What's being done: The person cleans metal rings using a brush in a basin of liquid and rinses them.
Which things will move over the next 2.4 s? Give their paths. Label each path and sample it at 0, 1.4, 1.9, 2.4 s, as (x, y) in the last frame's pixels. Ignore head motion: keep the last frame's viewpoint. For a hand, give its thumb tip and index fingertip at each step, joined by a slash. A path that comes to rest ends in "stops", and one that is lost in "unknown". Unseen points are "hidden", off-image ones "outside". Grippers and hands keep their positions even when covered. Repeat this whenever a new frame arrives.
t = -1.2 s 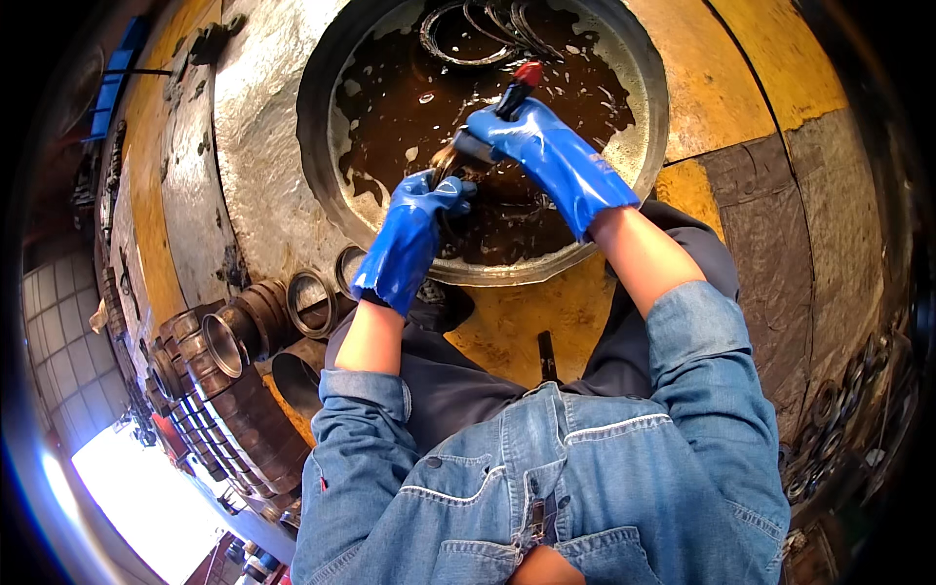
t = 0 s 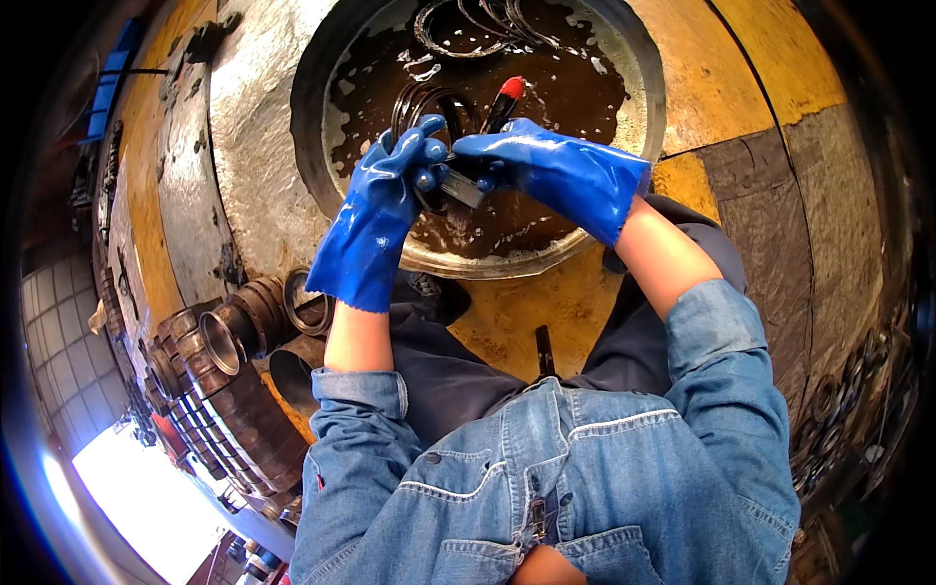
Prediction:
black paintbrush with red tip: (483, 149) (526, 136) (474, 186) (512, 106)
bunch of thin metal rings: (430, 129) (485, 164) (459, 204) (470, 182)
left hand: (417, 130)/(439, 119) (477, 172)/(454, 132) (429, 158)/(451, 163) (489, 183)/(491, 171)
right hand: (462, 143)/(464, 164) (504, 162)/(511, 175) (479, 203)/(492, 198) (494, 112)/(500, 124)

